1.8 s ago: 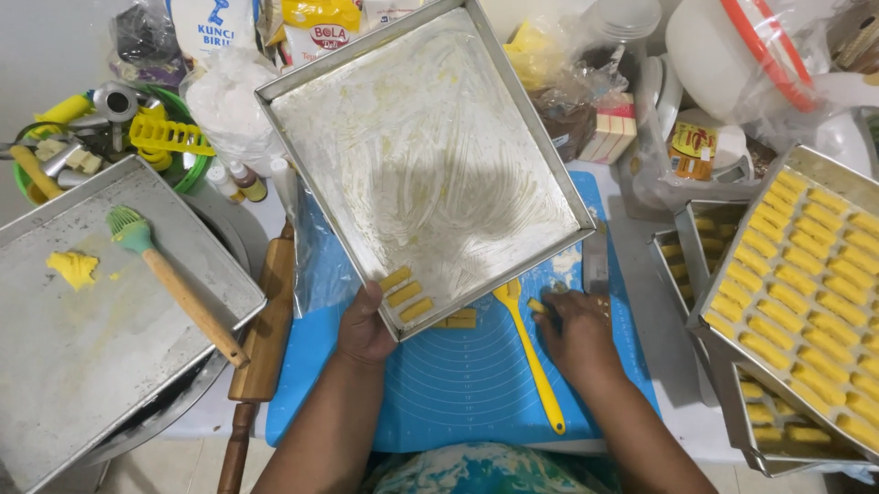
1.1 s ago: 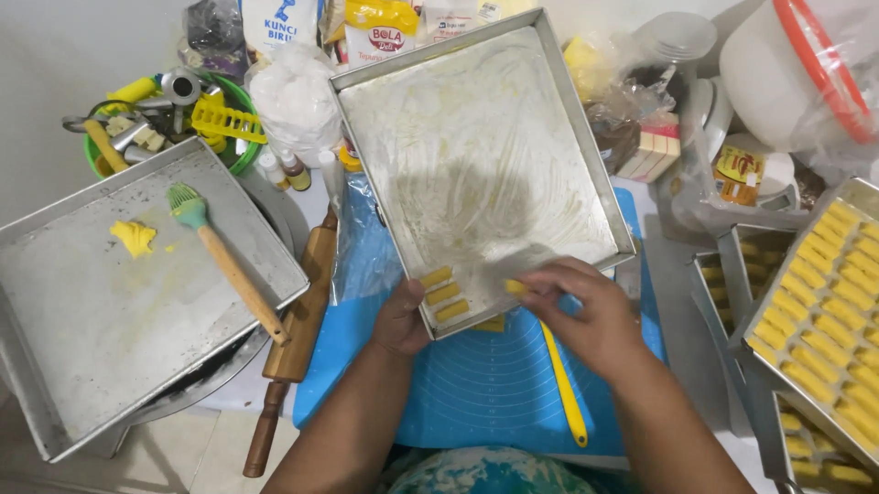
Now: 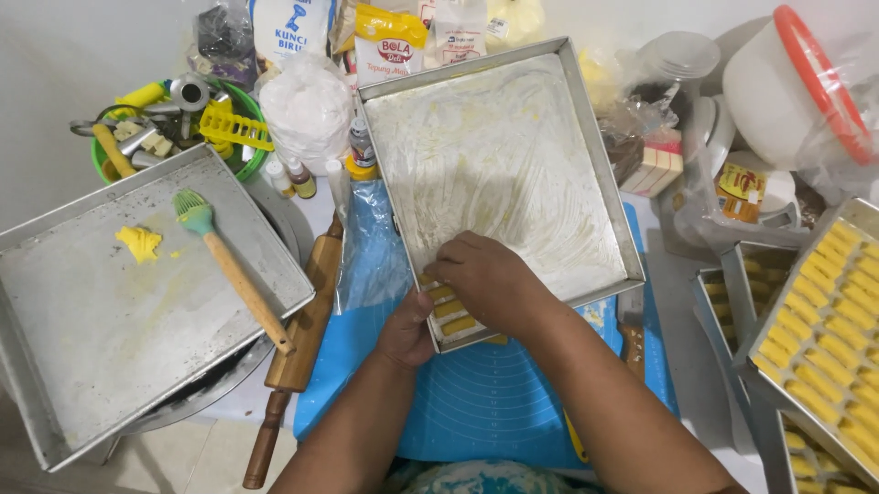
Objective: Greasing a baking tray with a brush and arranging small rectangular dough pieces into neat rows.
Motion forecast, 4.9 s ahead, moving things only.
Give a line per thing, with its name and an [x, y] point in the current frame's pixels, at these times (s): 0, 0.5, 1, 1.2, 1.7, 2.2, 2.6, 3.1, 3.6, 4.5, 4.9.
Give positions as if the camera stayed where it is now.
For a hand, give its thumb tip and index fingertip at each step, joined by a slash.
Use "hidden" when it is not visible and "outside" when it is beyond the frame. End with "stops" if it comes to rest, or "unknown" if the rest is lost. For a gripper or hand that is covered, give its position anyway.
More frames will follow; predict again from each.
greased metal baking tray: [497, 192] [472, 173] [469, 172] [474, 177] [475, 178] [477, 178] [477, 177] [480, 178] [481, 177] [482, 183] [504, 193]
small yellow dough piece: hidden hidden hidden hidden hidden hidden [548, 312] [544, 311] [539, 311] [527, 306] [428, 259]
right hand: [444, 278]/[437, 275] [649, 255]/[632, 235] [548, 307]/[556, 290] [539, 310]/[553, 295] [552, 307]/[550, 292] [532, 319]/[536, 301] [557, 323]/[552, 298] [554, 313]/[545, 301] [542, 312]/[535, 300] [528, 318]/[523, 293] [433, 258]/[429, 250]

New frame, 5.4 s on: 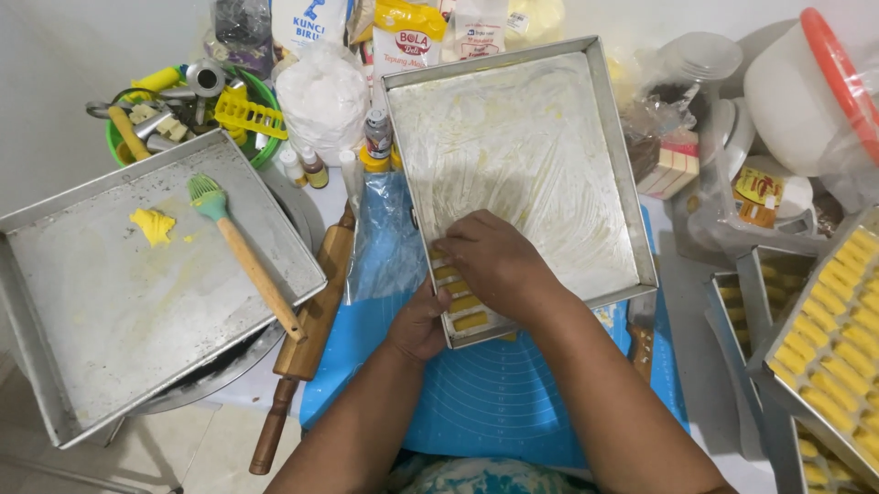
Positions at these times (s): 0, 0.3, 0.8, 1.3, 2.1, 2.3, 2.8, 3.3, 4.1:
greased metal baking tray: [516, 188] [518, 188] [481, 162] [483, 166] stops
left hand: [449, 288]/[466, 246] [450, 286]/[467, 246] [438, 277]/[454, 242] stops
right hand: [444, 252]/[440, 251] [454, 254]/[443, 251] [671, 247]/[664, 230] [530, 290]/[535, 284] [554, 304]/[551, 286] [540, 305]/[539, 290] [561, 313]/[557, 297] [549, 307]/[548, 291] [555, 313]/[551, 305]

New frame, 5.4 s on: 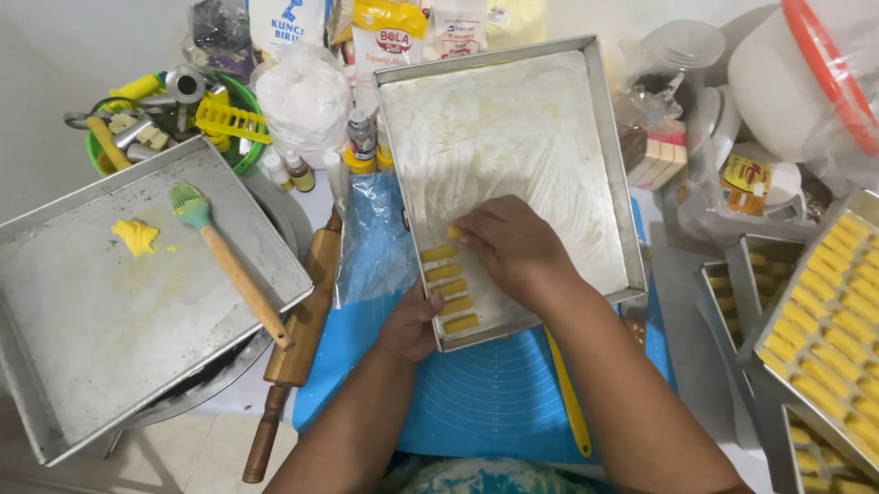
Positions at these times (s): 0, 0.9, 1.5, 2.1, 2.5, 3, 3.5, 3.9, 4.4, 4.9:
greased metal baking tray: [505, 189] [507, 187] [469, 163] [438, 151] [452, 158] [461, 163] [463, 165] stops
yellow silicone spatula: [563, 376] [563, 376] [563, 376] [576, 359] [618, 380] [606, 371] [585, 363] [569, 361] stops
small yellow dough piece: [442, 272] [442, 271] [418, 263] [397, 267] [409, 258] [412, 259] stops
small yellow dough piece: [438, 252] [438, 252] [410, 245] [385, 247] [398, 239] [403, 241] stops
small yellow dough piece: [455, 233] [431, 235] [404, 227] [374, 228] [392, 221] [396, 225] [400, 226] stops
left hand: [443, 291]/[460, 247] [445, 291]/[456, 244] [415, 278]/[439, 240] [382, 281]/[420, 242] [402, 276]/[424, 235] [406, 278]/[429, 243] [410, 274]/[429, 240] stops
right hand: [464, 230]/[461, 227] [451, 229]/[446, 233] [629, 279]/[625, 274] [574, 365]/[563, 331] [601, 376]/[584, 348] [586, 364]/[566, 344] [567, 355]/[557, 340] [570, 331]/[562, 309] [555, 287]/[540, 273] [575, 297]/[544, 275]

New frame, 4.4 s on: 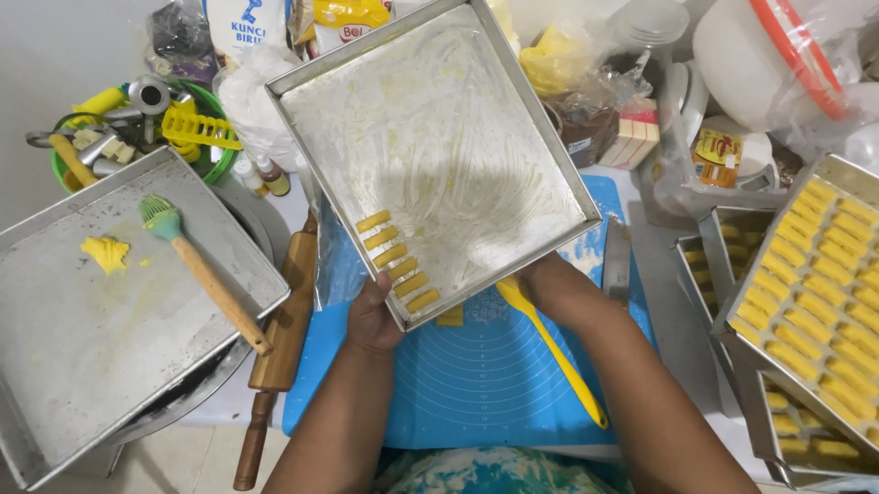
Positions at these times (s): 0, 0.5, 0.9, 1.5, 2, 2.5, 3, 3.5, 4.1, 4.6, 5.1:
greased metal baking tray: [434, 155] [436, 156] [437, 156] [441, 161] [444, 159] [451, 164] [475, 178] [474, 176] [432, 154] [407, 147] [411, 150]
small yellow dough piece: [390, 255] [390, 254] [392, 254] [394, 255] [395, 256] [402, 259] [410, 246] [409, 246] [393, 256] [383, 254] [383, 254]
small yellow dough piece: [380, 237] [382, 238] [383, 237] [385, 238] [386, 239] [395, 240] [403, 229] [401, 228] [384, 240] [372, 237] [373, 236]
small yellow dough piece: hidden hidden [541, 282] [553, 294] [550, 295] [519, 290] [389, 207] [390, 211] [370, 206] [353, 206] [354, 205]
left hand: [386, 272]/[405, 232] [389, 270]/[407, 230] [391, 270]/[407, 231] [392, 270]/[410, 230] [398, 272]/[412, 234] [408, 279]/[417, 232] [422, 288]/[426, 236] [422, 287]/[424, 235] [402, 274]/[410, 234] [393, 268]/[400, 229] [392, 270]/[400, 229]
right hand: [533, 273]/[518, 260] [551, 281]/[520, 261] [551, 277]/[523, 270] [564, 298]/[550, 285] [553, 298]/[547, 289] [523, 300]/[517, 281] [389, 201]/[392, 203] [391, 205]/[398, 212] [570, 207]/[558, 194] [503, 284]/[509, 271] [490, 292]/[489, 290]

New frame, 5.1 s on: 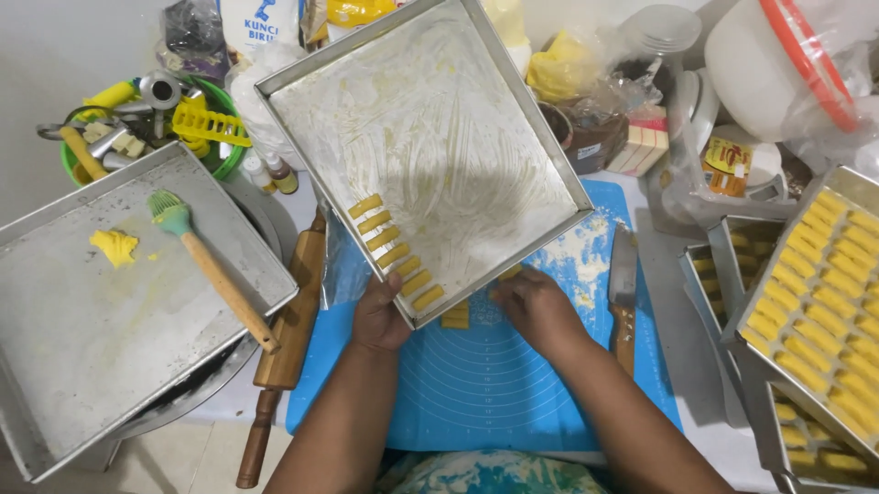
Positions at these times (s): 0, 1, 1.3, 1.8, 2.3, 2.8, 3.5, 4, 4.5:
greased metal baking tray: [424, 152] [495, 183] [493, 181] [493, 184] [458, 159] [367, 104] [369, 121] [372, 120] [382, 126]
small yellow dough piece: [393, 255] [428, 269] [427, 269] [429, 269] [399, 257] [338, 245] [326, 264] [329, 261] [338, 265]
small yellow dough piece: [383, 237] [425, 250] [423, 250] [424, 250] [391, 238] [318, 222] [304, 237] [309, 234] [319, 238]
small yellow dough piece: [374, 222] [421, 233] [419, 233] [420, 232] [385, 220] [302, 198] [287, 210] [291, 208] [303, 213]
small yellow dough piece: [365, 206] [414, 215] [412, 215] [416, 214] [379, 202] [283, 176] [268, 184] [274, 183] [286, 186]
small yellow dough piece: [510, 274] [402, 197] [401, 197] [407, 197] [370, 186] [264, 152] [246, 159] [253, 157] [266, 162]
left hand: [402, 271]/[410, 231] [435, 296]/[442, 243] [435, 294]/[440, 237] [436, 296]/[440, 238] [396, 277]/[419, 232] [331, 283]/[352, 209] [314, 297]/[341, 232] [315, 294]/[343, 228] [321, 294]/[351, 230]
right hand: [497, 296]/[496, 294] [404, 191]/[406, 191] [405, 192]/[403, 191] [419, 192]/[414, 193] [612, 308]/[605, 287] [563, 355]/[556, 319] [526, 248]/[519, 237] [524, 253]/[515, 241] [524, 268]/[515, 254]

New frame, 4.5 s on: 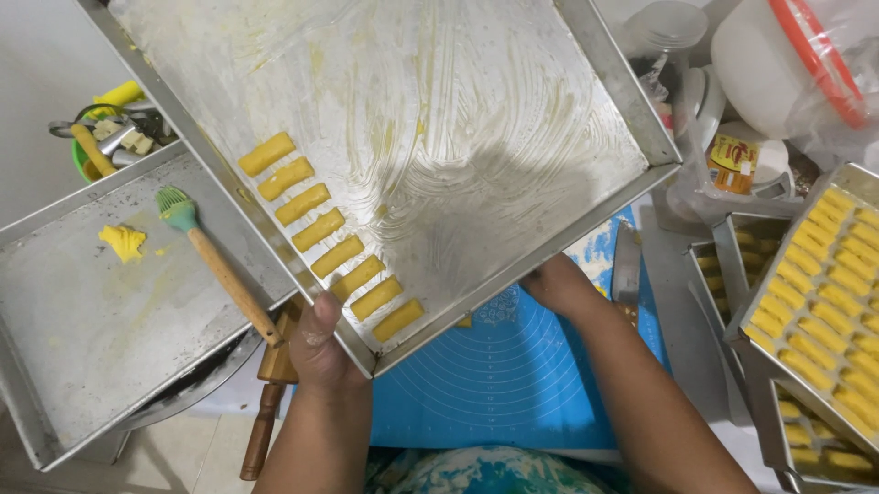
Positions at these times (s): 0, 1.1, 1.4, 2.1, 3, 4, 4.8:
greased metal baking tray: [380, 119] [399, 126] [437, 138] [459, 154] [462, 155] stops
yellow silicone spatula: hidden [541, 287] [545, 356] stops
small yellow dough piece: [336, 257] [355, 251] [389, 246] [405, 250] stops
small yellow dough piece: [319, 229] [339, 227] [376, 225] [396, 233] stops
small yellow dough piece: [302, 204] [326, 203] [366, 206] [389, 214] stops
small yellow dough piece: [286, 178] [313, 181] [355, 187] [382, 197] stops
small yellow dough piece: [266, 154] [298, 159] [343, 170] [376, 181] stops
small yellow dough piece: hidden hidden hidden hidden [566, 307] [582, 280] [563, 341]
left hand: [320, 284]/[351, 223] [349, 276]/[371, 217] [382, 270]/[407, 219] [400, 270]/[419, 230] stops
right hand: [525, 264]/[516, 250] [543, 298]/[536, 283] [548, 358]/[539, 331] [536, 299]/[527, 263] [571, 322]/[563, 295] [577, 291]/[574, 269] [559, 349]/[558, 328]

